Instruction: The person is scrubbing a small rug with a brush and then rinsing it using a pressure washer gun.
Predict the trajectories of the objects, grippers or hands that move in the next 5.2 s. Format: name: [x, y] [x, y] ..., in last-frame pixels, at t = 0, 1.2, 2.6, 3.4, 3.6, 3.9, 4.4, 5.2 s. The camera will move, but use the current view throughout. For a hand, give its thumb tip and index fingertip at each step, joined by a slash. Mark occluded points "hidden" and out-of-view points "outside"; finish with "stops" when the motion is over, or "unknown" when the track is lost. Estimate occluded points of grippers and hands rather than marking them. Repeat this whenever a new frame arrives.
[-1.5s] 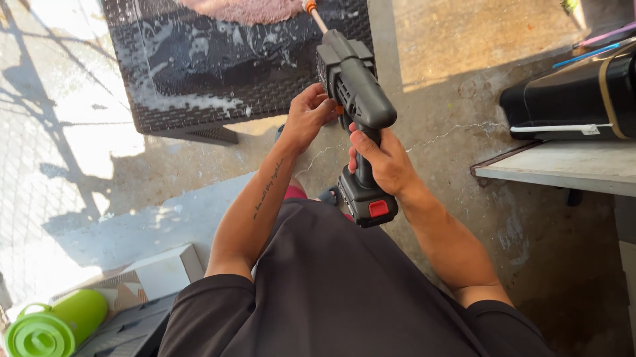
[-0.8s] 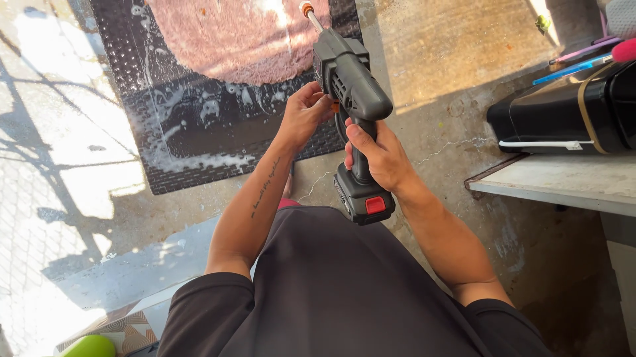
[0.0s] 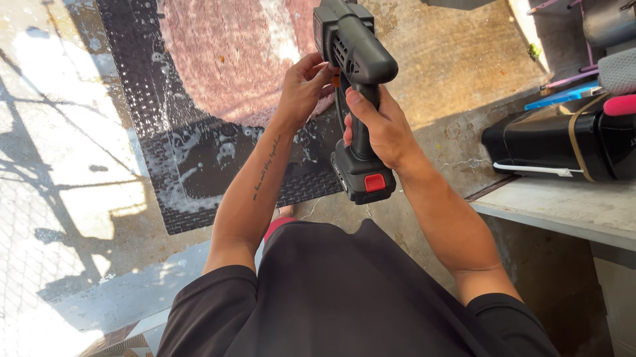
black cordless pressure washer gun: [358, 71] [362, 86] [360, 216] [342, 144] [337, 119] [332, 88] [327, 50] [334, 66]
left hand: [332, 64]/[336, 57] [336, 76]/[340, 67] [335, 201]/[338, 186] [318, 134]/[321, 124] [314, 113]/[317, 102] [310, 83]/[312, 72] [306, 45]/[309, 35] [311, 63]/[314, 56]
right hand: [352, 95]/[348, 93] [358, 114]/[351, 103] [361, 266]/[355, 248] [336, 182]/[334, 176] [329, 153]/[328, 150] [324, 116]/[323, 114] [316, 68]/[315, 67] [324, 93]/[320, 84]

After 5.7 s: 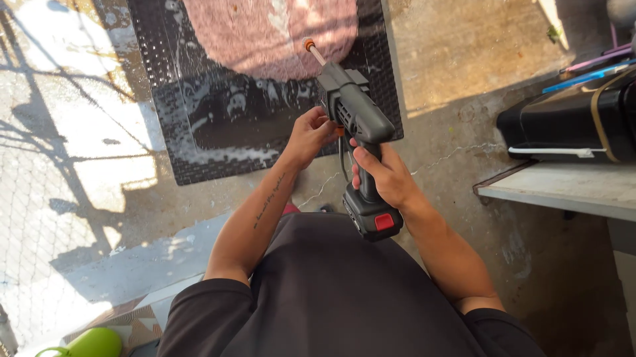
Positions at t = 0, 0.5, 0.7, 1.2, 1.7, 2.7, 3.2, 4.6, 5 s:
black cordless pressure washer gun: [360, 123] [354, 147] [354, 136] [351, 109] [346, 59] outside outside [344, 153] [342, 132]
left hand: [333, 121]/[337, 113] [330, 140]/[333, 129] [329, 131]/[333, 119] [326, 101]/[331, 93] [323, 58]/[327, 52] outside outside [323, 145]/[325, 136] [320, 127]/[323, 119]
right hand: [358, 149]/[351, 143] [352, 181]/[348, 174] [352, 172]/[347, 164] [346, 137]/[341, 134] [339, 82]/[335, 84] outside outside [341, 187]/[339, 182] [339, 166]/[336, 163]

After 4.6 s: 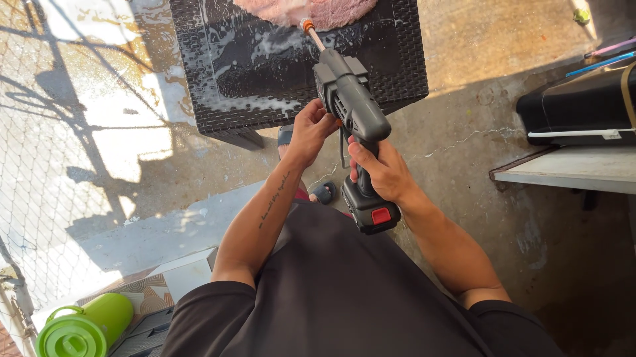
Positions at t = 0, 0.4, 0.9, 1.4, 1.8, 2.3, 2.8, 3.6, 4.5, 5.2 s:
black cordless pressure washer gun: [356, 116] [354, 93] [352, 50] outside outside outside outside [382, 157] [350, 129] [343, 55]
left hand: [334, 111]/[336, 103] [332, 92]/[335, 84] [327, 51]/[331, 44] [326, 0]/outside outside outside outside [359, 150]/[363, 138] [327, 125]/[330, 116] [319, 54]/[323, 46]
right hand: [353, 146]/[350, 144] [351, 123]/[347, 123] [346, 72]/[341, 77] [341, 11]/[339, 23] outside outside outside [371, 201]/[375, 179] [341, 178]/[346, 159] [326, 102]/[334, 87]

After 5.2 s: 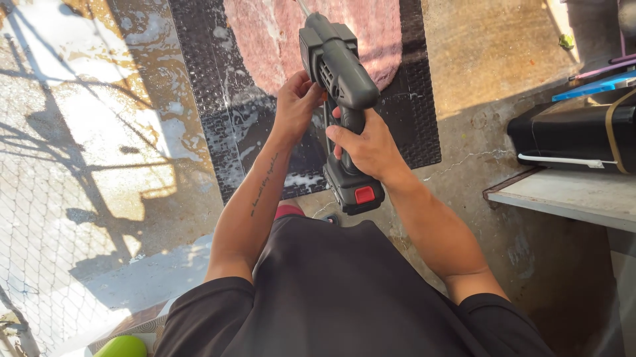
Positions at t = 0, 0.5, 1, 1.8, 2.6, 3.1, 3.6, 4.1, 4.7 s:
black cordless pressure washer gun: [344, 84] [331, 30] outside [345, 113] [360, 176] [358, 164] [354, 141] [344, 99] [329, 41]
left hand: [321, 81]/[324, 73] [314, 34]/[315, 23] outside [325, 110]/[327, 102] [340, 169]/[341, 160] [338, 157]/[339, 149] [333, 134]/[335, 125] [323, 92]/[326, 85] [310, 39]/[312, 28]
right hand: [330, 131]/[337, 116] [313, 68]/[323, 56] [303, 23]/[312, 13] [337, 160]/[340, 137] [355, 226]/[358, 211] [351, 213]/[354, 198] [346, 188]/[349, 173] [331, 143]/[337, 129] [308, 73]/[317, 62]

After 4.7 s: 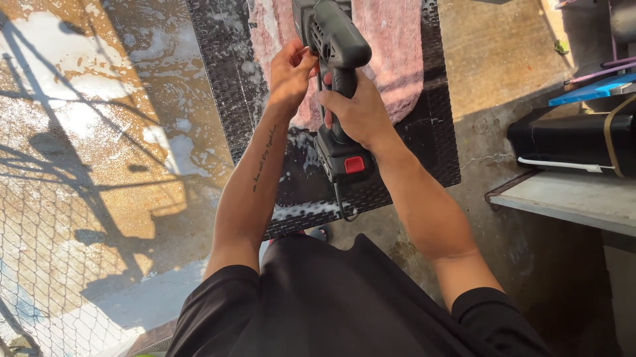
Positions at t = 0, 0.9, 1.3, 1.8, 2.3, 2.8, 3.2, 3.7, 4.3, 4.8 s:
black cordless pressure washer gun: [338, 58] [340, 65] [362, 171] [369, 209] [369, 196] [358, 172] [345, 133] [330, 83] [324, 67] [359, 182]
left hand: [317, 52]/[318, 40] [316, 50]/[320, 35] [342, 161]/[346, 155] [349, 201]/[353, 192] [348, 186]/[350, 181] [337, 161]/[340, 159] [322, 120]/[326, 120] [309, 76]/[313, 76] [301, 51]/[308, 43] [336, 173]/[338, 166]
right hand: [320, 96]/[328, 82] [323, 101]/[327, 75] [362, 222]/[362, 200] [370, 262]/[370, 245] [367, 250]/[368, 233] [354, 225]/[357, 207] [338, 187]/[342, 169] [316, 130]/[323, 113] [307, 106]/[312, 79] [357, 238]/[356, 215]

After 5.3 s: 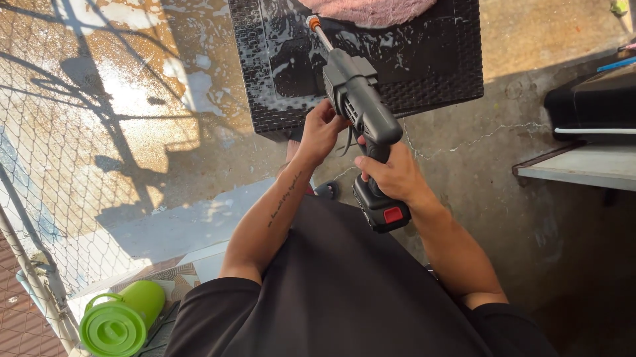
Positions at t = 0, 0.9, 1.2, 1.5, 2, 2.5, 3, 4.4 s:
black cordless pressure washer gun: [367, 115] [343, 63] [329, 26] outside outside outside [368, 106] [363, 76]
left hand: [345, 112]/[348, 104] [322, 59]/[325, 57] [307, 24]/[312, 21] outside outside outside [346, 102]/[348, 95] [342, 69]/[345, 66]
right hand: [359, 159]/[361, 144] [330, 110]/[334, 96] [313, 70]/[319, 57] [301, 29]/[309, 16] outside [306, 13]/outside [359, 151]/[360, 131] [348, 120]/[353, 107]

